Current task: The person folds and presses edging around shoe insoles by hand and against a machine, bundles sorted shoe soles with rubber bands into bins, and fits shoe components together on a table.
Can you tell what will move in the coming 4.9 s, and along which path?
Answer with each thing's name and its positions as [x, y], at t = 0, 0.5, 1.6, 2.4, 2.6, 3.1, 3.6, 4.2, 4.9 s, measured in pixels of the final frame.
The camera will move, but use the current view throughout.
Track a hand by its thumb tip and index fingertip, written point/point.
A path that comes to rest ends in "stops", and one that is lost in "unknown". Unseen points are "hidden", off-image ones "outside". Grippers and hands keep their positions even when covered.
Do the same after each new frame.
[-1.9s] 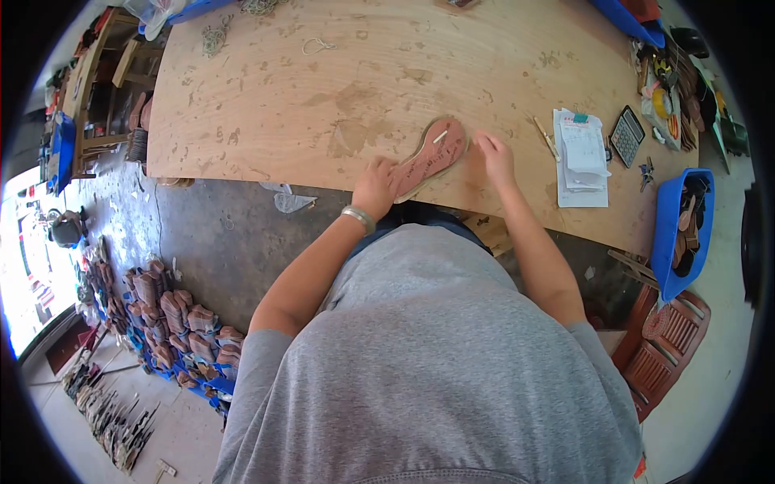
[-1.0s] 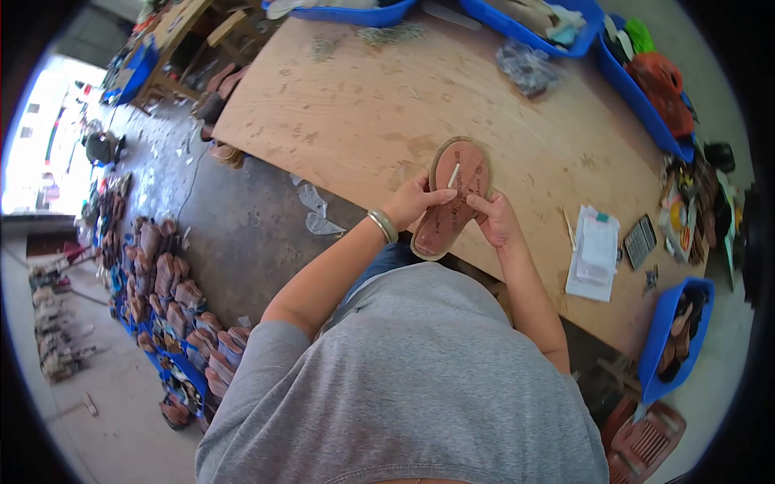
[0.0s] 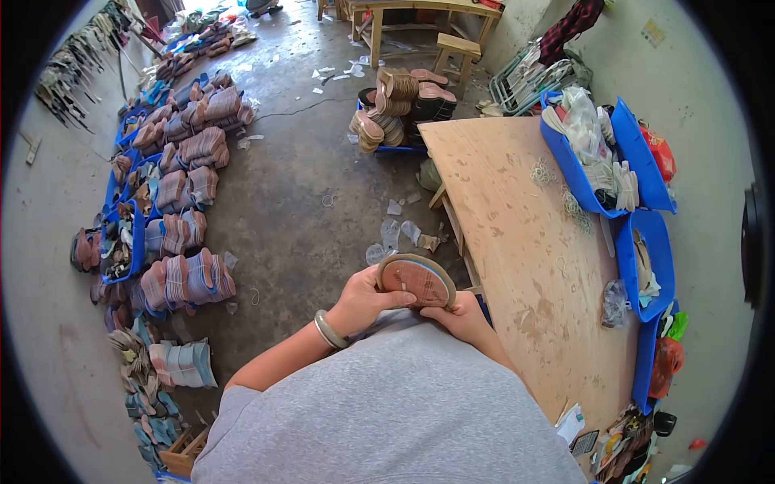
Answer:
pink insole with tan covering: [417, 283] [379, 283] [476, 433] outside outside outside outside outside outside
left hand: [406, 296]/[408, 278] [365, 288]/[381, 271] [458, 417]/[459, 413] outside outside outside outside outside outside
right hand: [427, 315]/[423, 304] [393, 307]/[382, 287] [499, 460]/[504, 449] outside outside outside outside outside outside

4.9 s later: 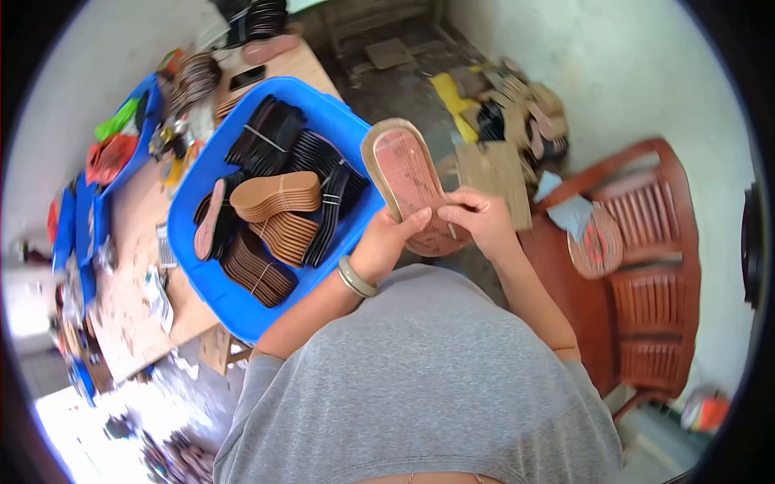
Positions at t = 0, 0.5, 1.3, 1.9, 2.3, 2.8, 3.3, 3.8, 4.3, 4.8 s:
pink insole with tan covering: [412, 185] [339, 161] [326, 94] [347, 48] outside outside outside outside outside outside
left hand: [421, 217]/[428, 207] [350, 180]/[351, 170] [348, 107]/[347, 109] [360, 60]/[363, 63] outside outside outside stops
right hand: [446, 217]/[441, 208] [372, 169]/[363, 165] [295, 63]/[294, 79] [320, 19]/[323, 31] outside outside outside outside outside outside

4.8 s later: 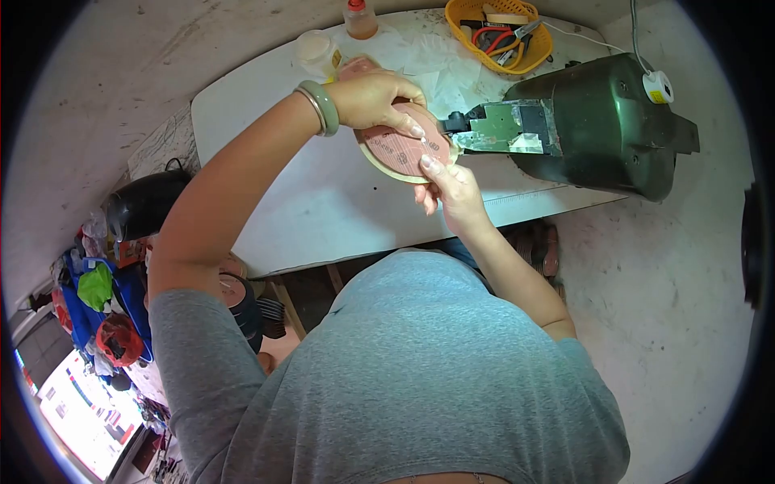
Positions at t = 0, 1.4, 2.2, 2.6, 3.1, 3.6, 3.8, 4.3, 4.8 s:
pink insole with tan covering: [397, 131] [429, 175] [416, 132] [400, 121] [376, 151] [404, 201] [429, 198] [438, 164] [417, 143]
left hand: [410, 128]/[417, 108] [413, 138]/[388, 134] [397, 81]/[375, 77] [421, 118]/[416, 104] [413, 131]/[419, 124] [415, 150]/[410, 122] [427, 147]/[412, 121] [419, 110]/[397, 90] [402, 88]/[384, 70]
right hand: [426, 162]/[416, 185] [427, 249]/[412, 256] [445, 185]/[426, 195] [432, 151]/[415, 168] [445, 149]/[433, 168] [416, 231]/[405, 218] [445, 244]/[439, 224] [466, 194]/[459, 186] [442, 175]/[435, 164]

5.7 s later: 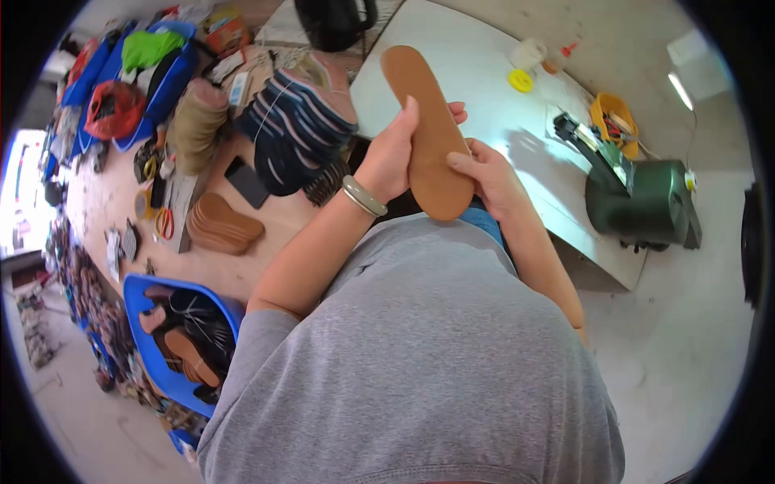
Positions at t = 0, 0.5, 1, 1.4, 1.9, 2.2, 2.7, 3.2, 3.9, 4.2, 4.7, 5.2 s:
pink insole with tan covering: [430, 136] [388, 178] [243, 191] [209, 209] hidden hidden hidden hidden hidden hidden hidden hidden
stack of tan insoles: [224, 224] [224, 224] [224, 224] [220, 225] [252, 220] [267, 230] [275, 239] [261, 232] [254, 242] [263, 256] [229, 334] [294, 399]
left hand: [406, 97]/[448, 101] [368, 186]/[316, 152] [296, 229]/[285, 212] [214, 248]/[206, 249] [224, 252]/[223, 257] [237, 247]/[229, 256] [261, 270]/[218, 282] [250, 243]/[236, 266] [252, 257]/[225, 270] [241, 274]/[234, 278] [209, 366]/[202, 325] [286, 436]/[266, 404]
right hand: [460, 154]/[455, 151] [432, 169]/[425, 159] [229, 172]/[204, 115] [204, 225]/[205, 195] [230, 238]/[239, 225] [229, 239]/[238, 237] [259, 270]/[234, 252] [266, 260]/[264, 253] [215, 161]/[219, 158] [219, 165]/[224, 160] [231, 142]/[237, 138] [204, 189]/[208, 180]

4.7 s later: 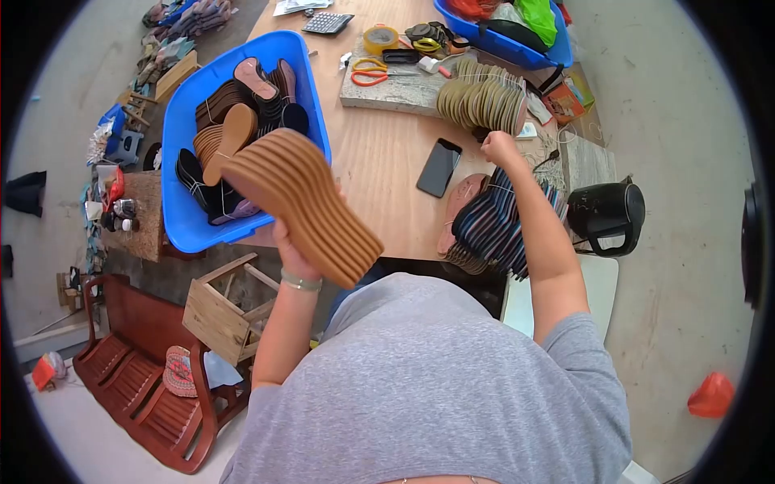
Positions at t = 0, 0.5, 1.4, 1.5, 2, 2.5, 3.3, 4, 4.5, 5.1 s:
stack of tan insoles: [303, 203] [255, 295] [443, 193] [449, 194] [334, 163] [264, 162] [301, 192] [234, 134] stops
pale rubber band: hidden hidden hidden hidden [392, 195] [245, 237] [237, 207] hidden hidden hidden
left hand: [285, 212]/[325, 184] [225, 319]/[247, 280] [433, 224]/[451, 208] [440, 227]/[462, 211] [267, 221]/[314, 187] [195, 233]/[196, 215] [218, 180]/[253, 181] [356, 142]/[363, 130] [453, 300]/[454, 302] [491, 326]/[485, 320]
right hand: [486, 149]/[489, 154] [444, 135]/[451, 136] [485, 218]/[483, 213] [494, 216]/[490, 213] [462, 226]/[444, 199] [277, 300]/[257, 248] [263, 207]/[242, 184] [474, 326]/[486, 316] [486, 405]/[484, 404] [487, 414]/[473, 414]

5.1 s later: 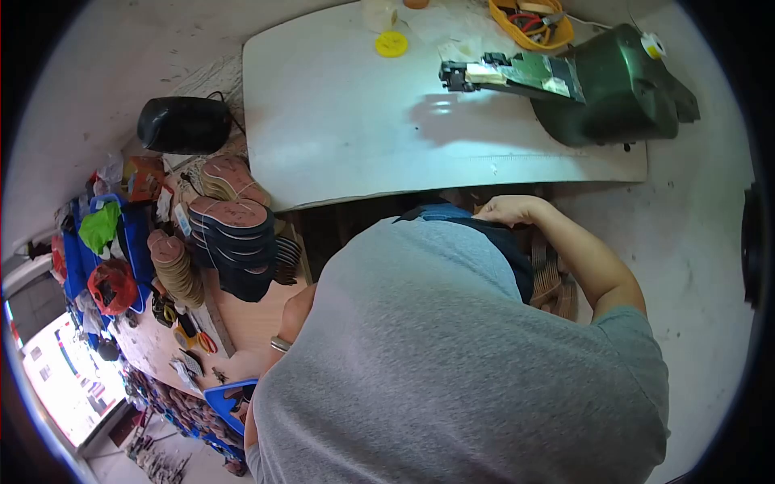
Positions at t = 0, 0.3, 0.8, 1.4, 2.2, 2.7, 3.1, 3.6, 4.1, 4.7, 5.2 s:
banded bundle of black-edged insoles: [232, 246] [232, 246] [232, 246] [232, 246] [228, 262] [232, 271] [229, 268] [219, 287] [223, 289] [223, 291] [232, 268]
small stack of black-edged pink insoles: hidden hidden hidden hidden hidden hidden hidden [209, 256] [214, 255] [318, 222] [365, 156]
left hand: [322, 301]/[323, 297] [327, 332]/[326, 324] [350, 385]/[356, 381] [281, 366]/[290, 369] [239, 278]/[229, 273] [247, 284]/[241, 283] [233, 275]/[235, 273] [206, 271]/[216, 262] [215, 275]/[219, 260] [212, 259]/[225, 249] [348, 168]/[347, 158]
right hand: [475, 222]/[480, 231] [473, 220]/[474, 228] [491, 227]/[495, 236] [286, 224]/[287, 214] [220, 223]/[228, 221] [224, 235]/[227, 236] [228, 228]/[238, 231] [206, 238]/[222, 239] [206, 238]/[219, 235] [328, 219]/[316, 195] [385, 151]/[387, 128]

